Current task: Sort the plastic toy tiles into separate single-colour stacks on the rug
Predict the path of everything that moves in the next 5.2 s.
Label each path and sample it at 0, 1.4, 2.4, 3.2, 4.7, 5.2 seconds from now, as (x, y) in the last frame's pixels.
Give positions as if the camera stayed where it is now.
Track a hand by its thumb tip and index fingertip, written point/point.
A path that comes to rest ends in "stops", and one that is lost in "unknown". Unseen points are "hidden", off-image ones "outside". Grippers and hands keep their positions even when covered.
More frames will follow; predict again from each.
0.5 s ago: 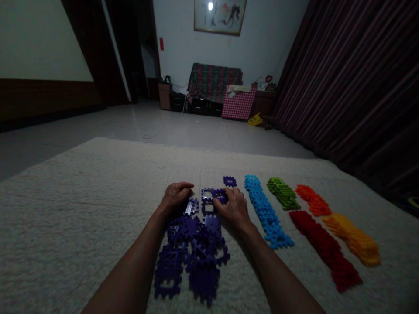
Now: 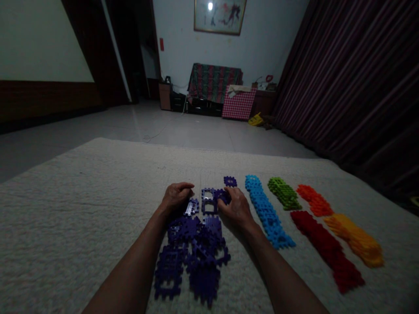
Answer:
purple plastic tile: (224, 195) (230, 180) (228, 180) hidden hidden hidden
purple lattice tile: hidden (220, 196) (220, 196) (224, 192) (230, 179) (230, 179)
right hand: (222, 199)/(224, 189) (230, 187)/(231, 175) (229, 189)/(221, 177) (227, 198)/(220, 184) unknown

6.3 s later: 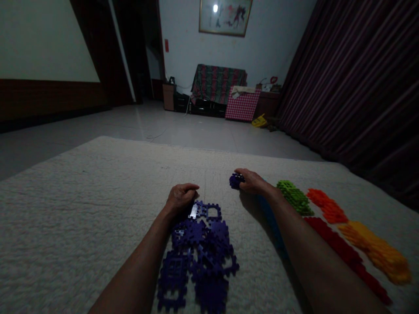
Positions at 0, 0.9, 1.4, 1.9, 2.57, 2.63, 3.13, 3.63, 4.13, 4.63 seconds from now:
glossy solid purple tile: (196, 210) (196, 210) (196, 210) (195, 209) (204, 194) (206, 191) (213, 198) (213, 196) (236, 177) (236, 179)
left hand: (194, 193)/(199, 189) (194, 192)/(200, 189) (194, 190)/(198, 186) (187, 182)/(188, 177) (188, 183)/(190, 178) stops
right hand: (243, 185)/(233, 171) (216, 208)/(214, 208) (220, 206)/(217, 204) (192, 217)/(190, 208) (210, 191)/(207, 196) (212, 191)/(209, 196) (220, 193)/(215, 186) (214, 199)/(210, 195) (235, 181)/(231, 171) (239, 183)/(234, 173)

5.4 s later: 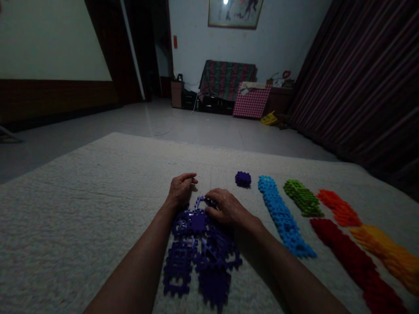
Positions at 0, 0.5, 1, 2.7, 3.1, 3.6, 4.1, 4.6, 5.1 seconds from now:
purple arch-window tile: (203, 204) (212, 195) (232, 201) (235, 197) (243, 179) (241, 180) (240, 180) (244, 184) (244, 184)
right hand: (210, 207)/(204, 198) (216, 194)/(211, 189) (238, 184)/(232, 178) (240, 203)/(231, 192) (244, 184)/(243, 171) (243, 188)/(241, 175) (243, 189)/(240, 174) (228, 213)/(231, 220) (221, 222)/(226, 219)

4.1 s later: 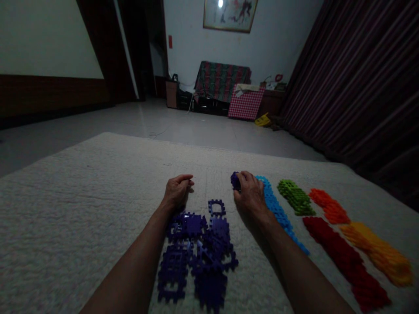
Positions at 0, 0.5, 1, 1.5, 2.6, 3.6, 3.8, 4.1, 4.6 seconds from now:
solid purple tile: (220, 226) (220, 226) (216, 222) (233, 204) (240, 184) stops
left hand: (191, 181)/(193, 177) (191, 181)/(194, 177) (191, 182)/(194, 178) (191, 183)/(194, 178) (192, 182)/(194, 178) (192, 182)/(194, 179) (192, 182)/(194, 178) (191, 182)/(191, 177) (174, 217)/(178, 208)
right hand: (238, 190)/(235, 175) (224, 214)/(227, 221) (217, 224)/(222, 221) (238, 201)/(237, 195) (236, 190)/(246, 179) (235, 190)/(247, 181) (236, 191)/(248, 181) (242, 207)/(240, 198) (209, 280)/(218, 231)

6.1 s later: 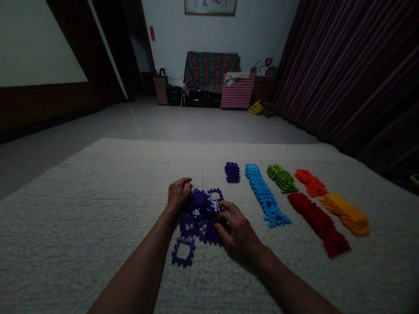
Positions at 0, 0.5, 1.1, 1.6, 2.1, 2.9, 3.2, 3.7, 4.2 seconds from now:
solid purple tile: hidden (224, 210) (232, 204) (231, 210) (234, 207) (233, 179) stops
right hand: (219, 224)/(219, 224) (232, 206)/(231, 208) (239, 208)/(231, 206) (230, 214)/(226, 202) (230, 208)/(234, 195) (229, 182)/(235, 170) stops

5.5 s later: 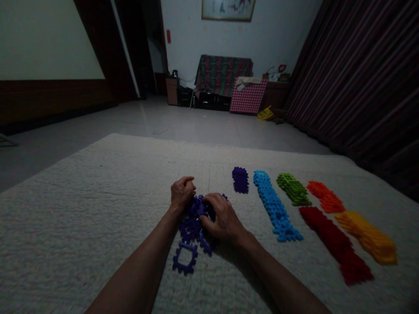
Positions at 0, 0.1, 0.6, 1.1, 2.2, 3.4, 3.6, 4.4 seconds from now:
solid purple tile: hidden hidden (201, 208) (199, 211) (238, 205) (240, 188) (240, 189) (243, 192)
heap of purple tiles: (199, 224) (198, 224) (197, 224) (197, 225) (204, 224) (204, 224) (204, 224) (208, 223)
left hand: (191, 182)/(195, 178) (191, 182)/(195, 178) (192, 183)/(196, 179) (193, 183)/(196, 180) (194, 184)/(197, 180) (194, 184)/(197, 180) (194, 184)/(197, 180) (198, 204)/(205, 198)
right hand: (203, 216)/(200, 202) (202, 216)/(199, 201) (200, 217)/(198, 202) (196, 221)/(199, 204) (238, 212)/(239, 203) (245, 197)/(239, 181) (245, 200)/(238, 183) (225, 217)/(218, 204)

